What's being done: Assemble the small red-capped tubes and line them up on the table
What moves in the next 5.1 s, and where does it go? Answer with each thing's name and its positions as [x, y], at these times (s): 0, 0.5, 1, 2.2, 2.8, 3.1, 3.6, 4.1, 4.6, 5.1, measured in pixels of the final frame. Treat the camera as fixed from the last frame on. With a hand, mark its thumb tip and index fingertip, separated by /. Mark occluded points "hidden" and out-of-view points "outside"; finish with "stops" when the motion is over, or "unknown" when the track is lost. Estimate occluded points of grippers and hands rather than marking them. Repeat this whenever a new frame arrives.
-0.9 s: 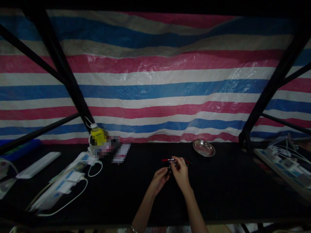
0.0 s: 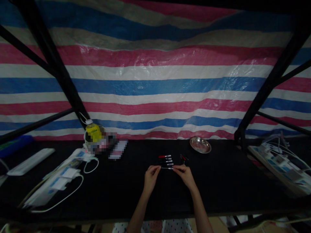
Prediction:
left hand: [161, 168]/[161, 167] [161, 167]/[162, 169] [164, 163]/[165, 162] [177, 169]/[180, 165] [174, 169]/[177, 166] [175, 170]/[176, 167] [173, 170]/[168, 158] [158, 167]/[156, 161] [161, 161]/[160, 158] [160, 163]/[158, 158]
right hand: [174, 169]/[173, 167] [173, 169]/[171, 167] [186, 162]/[188, 160] [186, 164]/[185, 160] [179, 164]/[179, 161] [176, 166]/[175, 161] [177, 168]/[177, 163] [174, 161]/[174, 158] [179, 155]/[178, 150] [175, 161]/[171, 157]

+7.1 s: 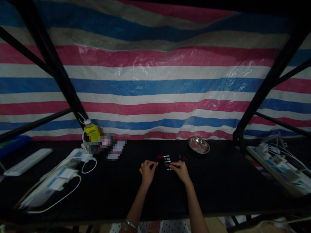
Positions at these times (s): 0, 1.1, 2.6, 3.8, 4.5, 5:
left hand: [156, 163]/[156, 165] [168, 163]/[169, 158] [175, 168]/[179, 163] [173, 164]/[174, 161] [170, 165]/[170, 160] [155, 166]/[151, 161]
right hand: [170, 165]/[170, 164] [181, 159]/[181, 157] [183, 171]/[182, 170] [174, 171]/[174, 170] [175, 167]/[174, 164] [175, 162]/[174, 162]

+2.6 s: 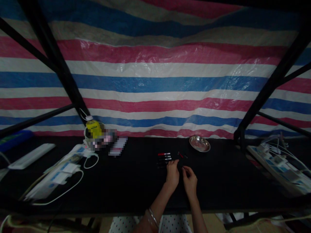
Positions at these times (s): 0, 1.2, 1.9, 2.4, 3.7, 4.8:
left hand: [175, 165]/[180, 160] [174, 161]/[174, 158] [170, 162]/[171, 157] [156, 163]/[152, 158] [156, 160]/[155, 156] [157, 156]/[155, 154]
right hand: [183, 169]/[183, 167] [175, 168]/[175, 167] [176, 164]/[175, 162] [175, 160]/[174, 159] [172, 158]/[171, 157] [174, 156]/[171, 151]

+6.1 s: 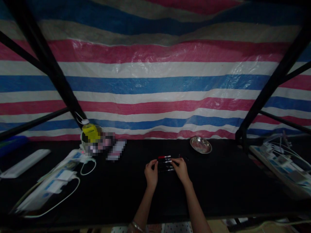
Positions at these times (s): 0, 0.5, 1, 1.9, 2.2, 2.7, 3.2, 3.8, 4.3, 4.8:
small red cap: hidden hidden hidden [185, 159] [185, 160] [190, 166] [187, 167] [182, 167] stops
left hand: [157, 161]/[157, 160] [157, 162]/[158, 161] [158, 162]/[160, 159] [178, 161]/[182, 162] [180, 159]/[180, 160] [188, 163]/[188, 162] [193, 169]/[196, 168] [187, 179]/[192, 177] [186, 178]/[191, 176] [184, 175]/[188, 174]
right hand: [172, 161]/[170, 159] [173, 162]/[171, 160] [187, 162]/[186, 156] [187, 162]/[185, 158] [187, 162]/[186, 159] [191, 166]/[189, 164] [191, 166]/[192, 165] [188, 167]/[188, 166] [190, 167]/[189, 165] [189, 167]/[189, 164]

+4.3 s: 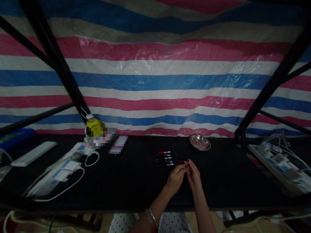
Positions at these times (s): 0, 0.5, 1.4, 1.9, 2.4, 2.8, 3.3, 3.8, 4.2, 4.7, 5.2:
left hand: [184, 172]/[189, 171] [182, 170]/[186, 168] [173, 164]/[176, 163] [162, 158]/[158, 152] [158, 158]/[158, 152] [157, 158]/[158, 154] [158, 159]/[159, 154] [163, 159]/[162, 154] [162, 159]/[161, 154] [161, 156]/[162, 154] [156, 150]/[158, 154]
right hand: [188, 162]/[188, 160] [187, 162]/[187, 159] [176, 158]/[176, 154] [175, 153]/[174, 150] [172, 150]/[172, 146] [170, 156]/[168, 152] [172, 159]/[167, 157] [169, 147]/[168, 145] [165, 150]/[163, 147] [172, 150]/[172, 150] [170, 152]/[171, 151]

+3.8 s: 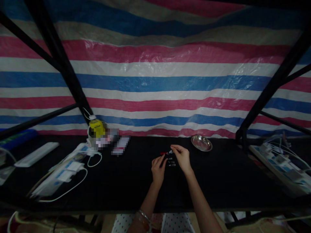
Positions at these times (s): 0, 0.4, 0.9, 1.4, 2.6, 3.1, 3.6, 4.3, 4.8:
left hand: [165, 160]/[164, 155] [165, 159]/[164, 155] [163, 156]/[164, 154] [158, 151]/[160, 155] [157, 154]/[160, 157] [159, 154]/[161, 157] [157, 153]/[159, 158] [156, 153]/[157, 154] [178, 159]/[182, 153]
right hand: [172, 147]/[170, 145] [168, 151]/[166, 147] [174, 151]/[175, 150] [172, 152]/[173, 151] [172, 152]/[171, 151] [172, 153]/[171, 150] [171, 154]/[171, 153] [184, 156]/[184, 152] [183, 161]/[182, 158]

